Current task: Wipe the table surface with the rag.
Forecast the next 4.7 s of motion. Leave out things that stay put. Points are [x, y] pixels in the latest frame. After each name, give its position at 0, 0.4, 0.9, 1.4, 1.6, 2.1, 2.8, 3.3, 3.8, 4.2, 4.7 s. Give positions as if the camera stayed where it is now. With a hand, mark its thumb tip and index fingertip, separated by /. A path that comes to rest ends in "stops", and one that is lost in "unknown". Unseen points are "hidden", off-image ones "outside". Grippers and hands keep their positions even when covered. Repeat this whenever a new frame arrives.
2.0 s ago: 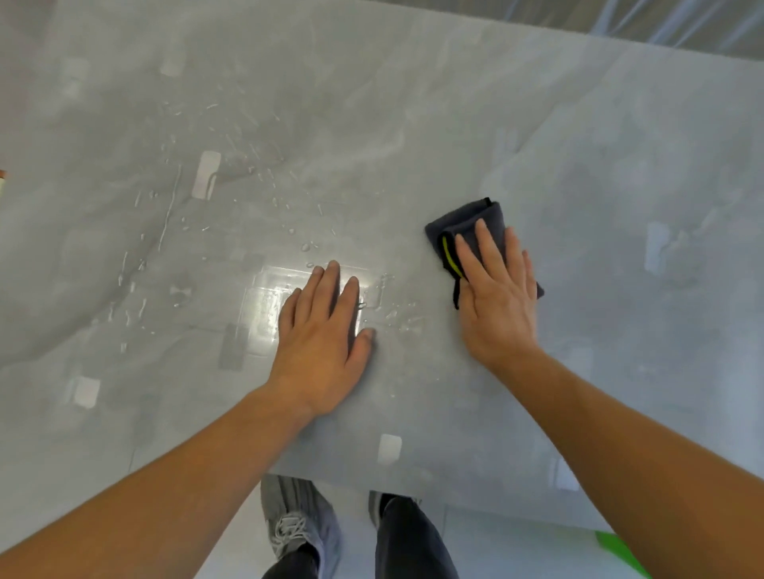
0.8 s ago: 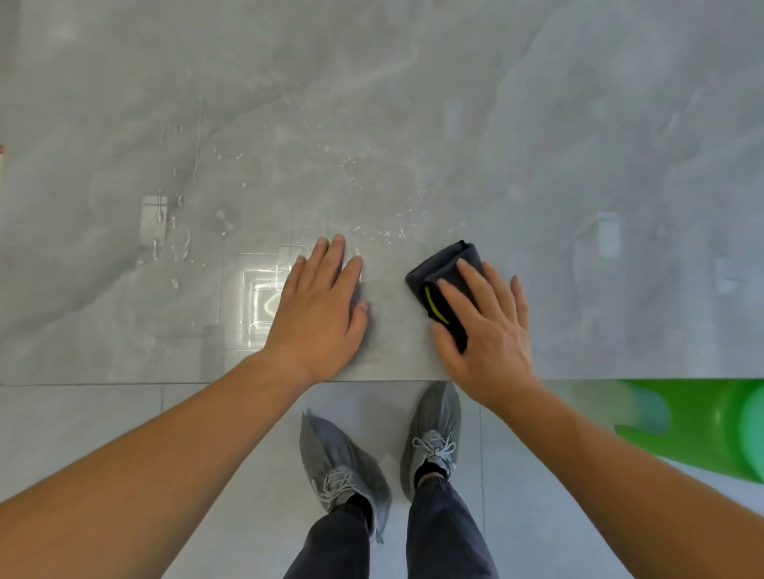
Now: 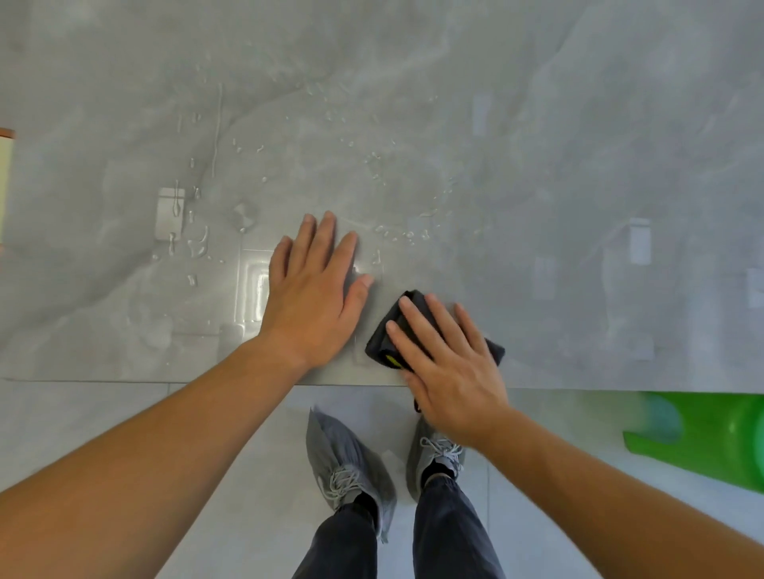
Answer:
dark gray rag with yellow stripe: [420, 337] [423, 296] [425, 226] [422, 197] [464, 89] [469, 17] outside outside [324, 34] [339, 62] [341, 161]
left hand: [364, 272]/[349, 229] [355, 265]/[348, 226] [346, 251]/[341, 210] [342, 225]/[342, 206] [340, 206]/[340, 197] [364, 53]/[354, 25] [369, 50]/[355, 27] [272, 7]/outside [254, 8]/outside [271, 148]/[261, 112] [289, 212]/[277, 163]
right hand: [405, 366]/[394, 321] [410, 318]/[410, 268] [413, 252]/[410, 211] [410, 218]/[406, 178] [443, 98]/[459, 58] [443, 28]/outside outside outside [315, 60]/[304, 25] [326, 85]/[327, 45] [331, 191]/[323, 147]

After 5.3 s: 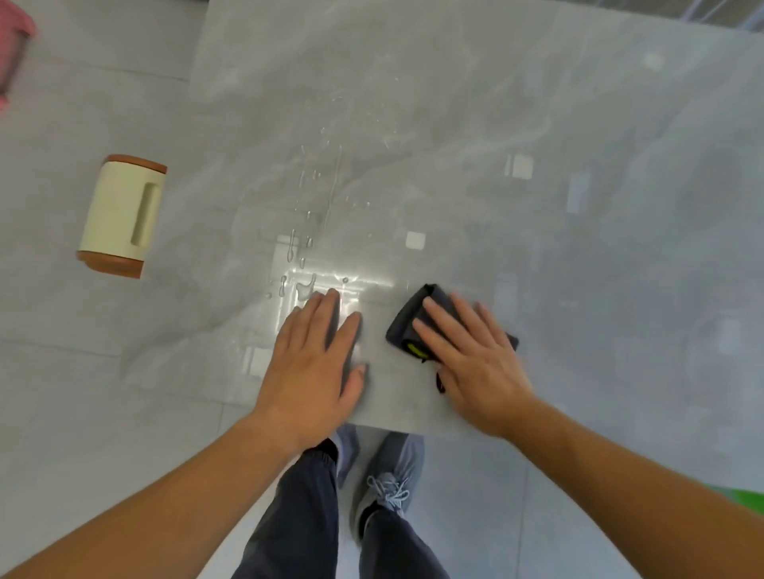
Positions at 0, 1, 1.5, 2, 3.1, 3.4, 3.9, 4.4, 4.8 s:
dark gray rag with yellow stripe: [437, 330] [338, 335] [357, 275] [388, 203] [409, 57] outside outside [348, 79] [356, 113]
left hand: [360, 361]/[353, 312] [275, 315]/[265, 263] [262, 308]/[263, 261] [280, 255]/[278, 215] [307, 99]/[299, 83] [308, 94]/[298, 70] [306, 89]/[300, 65] [293, 143]/[285, 108] [294, 141]/[284, 113]
right hand: [439, 359]/[421, 316] [329, 361]/[326, 318] [344, 297]/[346, 255] [376, 223]/[379, 182] [391, 78]/[397, 43] [409, 7]/outside [348, 4]/outside [343, 108]/[335, 73] [346, 141]/[342, 104]

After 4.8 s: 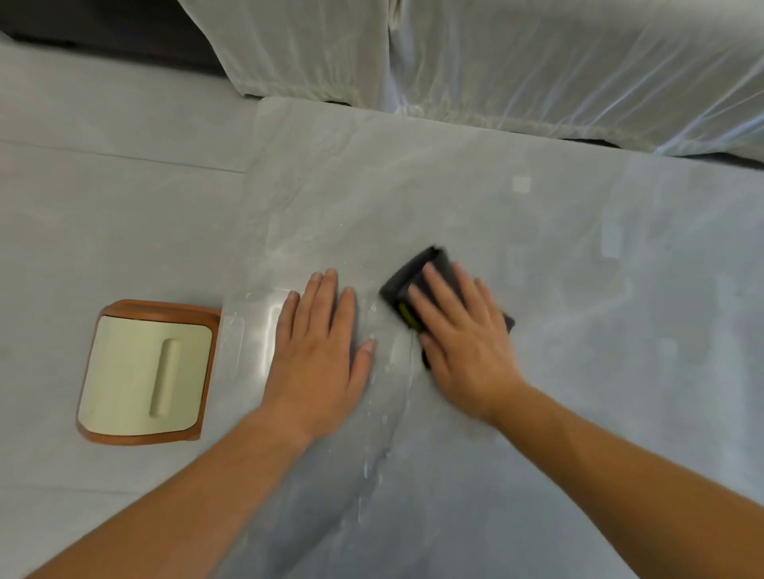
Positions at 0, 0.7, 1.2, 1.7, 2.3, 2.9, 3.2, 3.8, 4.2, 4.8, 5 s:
dark gray rag with yellow stripe: [433, 297] [478, 336] [449, 411] [436, 523] outside [337, 489] [332, 448] [357, 329] [365, 253] [363, 134] [337, 147]
left hand: [367, 338]/[346, 292] [348, 422]/[333, 367] [312, 488]/[302, 426] [285, 574]/[280, 501] [264, 572]/[268, 492] [254, 557]/[268, 488] [250, 550]/[264, 484] [281, 400]/[278, 340] [297, 299]/[289, 264] [296, 270]/[284, 231] [293, 269]/[286, 227]
right hand: [424, 330]/[415, 284] [468, 364]/[462, 319] [441, 441]/[440, 391] [416, 550]/[428, 494] outside [326, 524]/[321, 468] [316, 479]/[318, 425] [351, 362]/[344, 314] [359, 284]/[347, 240] [351, 158]/[349, 113] [316, 174]/[321, 131]

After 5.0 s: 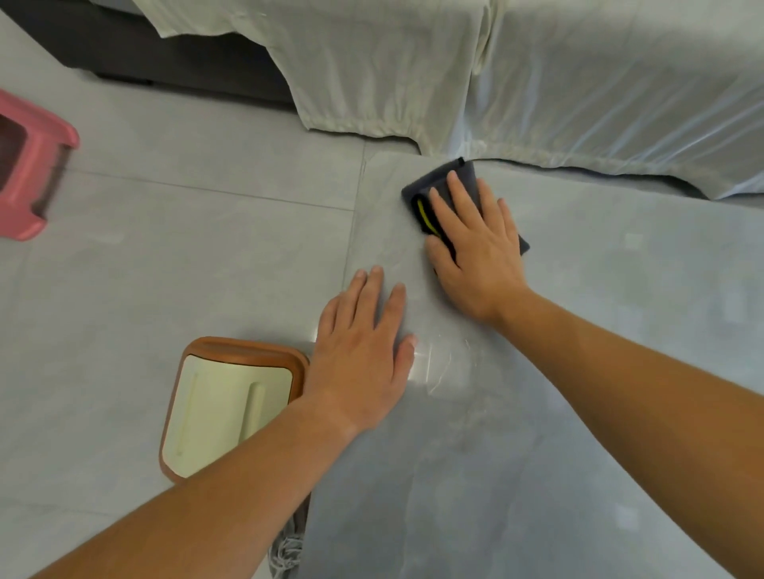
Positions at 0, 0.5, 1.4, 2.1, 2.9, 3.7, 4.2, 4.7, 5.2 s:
dark gray rag with yellow stripe: [452, 207] [454, 231] [417, 178] [411, 264] [441, 394] [377, 294] [360, 374] [448, 444] [454, 528]
left hand: [409, 331]/[395, 284] [407, 327]/[399, 276] [406, 345]/[391, 288] [406, 384]/[381, 326] [396, 460]/[363, 399] [384, 510]/[357, 442] [385, 554]/[355, 484] [396, 566]/[368, 492] outside/[353, 519]
right hand: [432, 234]/[433, 189] [447, 195]/[473, 180] [408, 203]/[413, 154] [412, 294]/[400, 251] [444, 429]/[427, 381] [370, 324]/[367, 274] [366, 406]/[347, 357] [452, 480]/[438, 425] [454, 568]/[442, 506]

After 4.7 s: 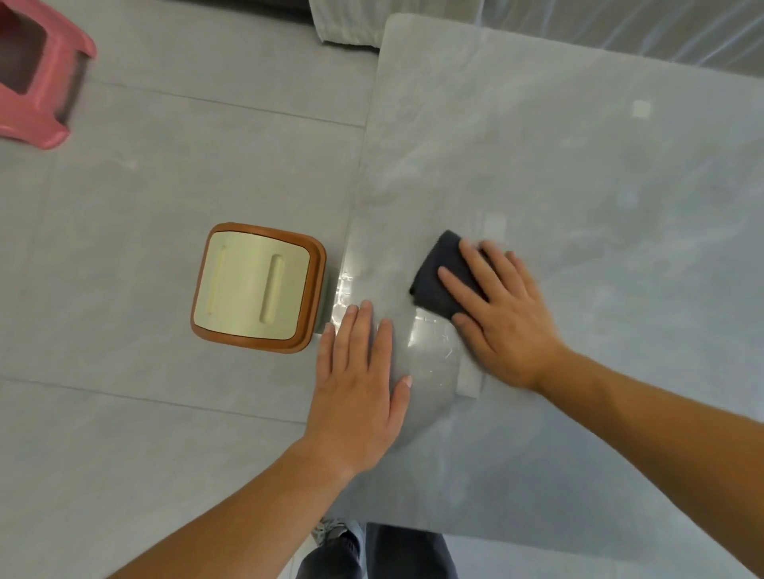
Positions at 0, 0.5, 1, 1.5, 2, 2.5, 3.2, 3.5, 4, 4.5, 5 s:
dark gray rag with yellow stripe: [454, 281] [456, 350] [368, 257] [415, 242] [500, 316] [500, 364] [380, 397] [337, 390] [421, 443] [442, 470] [358, 484]
left hand: [405, 372]/[382, 320] [394, 395]/[368, 339] [384, 419]/[363, 363] [371, 448]/[355, 391] [381, 463]/[369, 402] [380, 471]/[368, 411] [366, 505]/[345, 447] [352, 512]/[324, 454] [364, 524]/[339, 464] [355, 519]/[328, 464] [322, 501]/[312, 447]
right hand: [457, 308]/[446, 266] [455, 380]/[446, 335] [372, 282]/[358, 240] [408, 268]/[409, 223] [491, 341]/[504, 296] [484, 395]/[499, 348] [384, 426]/[369, 379] [343, 421]/[330, 375] [430, 474]/[412, 429] [443, 503]/[434, 455] [363, 517]/[346, 472]

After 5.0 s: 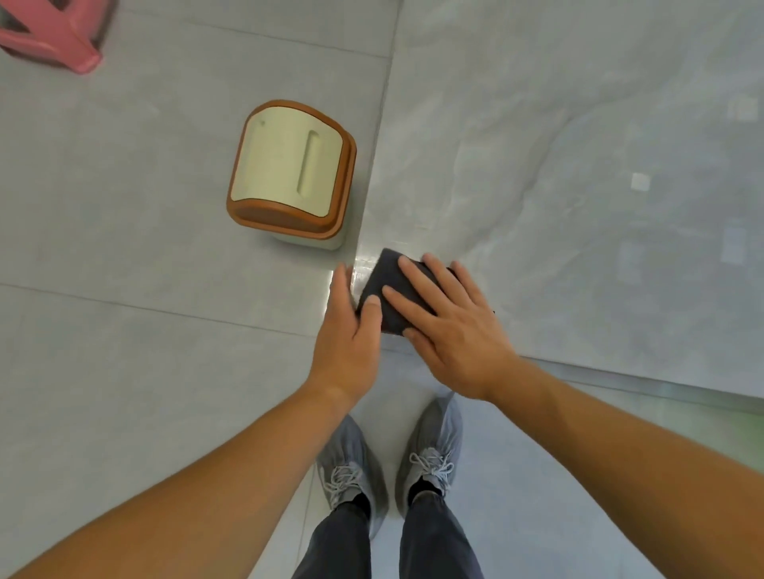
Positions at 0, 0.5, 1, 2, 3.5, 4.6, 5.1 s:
dark gray rag with yellow stripe: [402, 295] [460, 291] [513, 203] outside outside outside outside
left hand: [372, 294]/[358, 264] [423, 293]/[394, 240] [442, 282]/[424, 248] outside outside outside outside
right hand: [408, 325]/[391, 285] [462, 321]/[452, 280] [506, 232]/[510, 192] outside outside outside outside

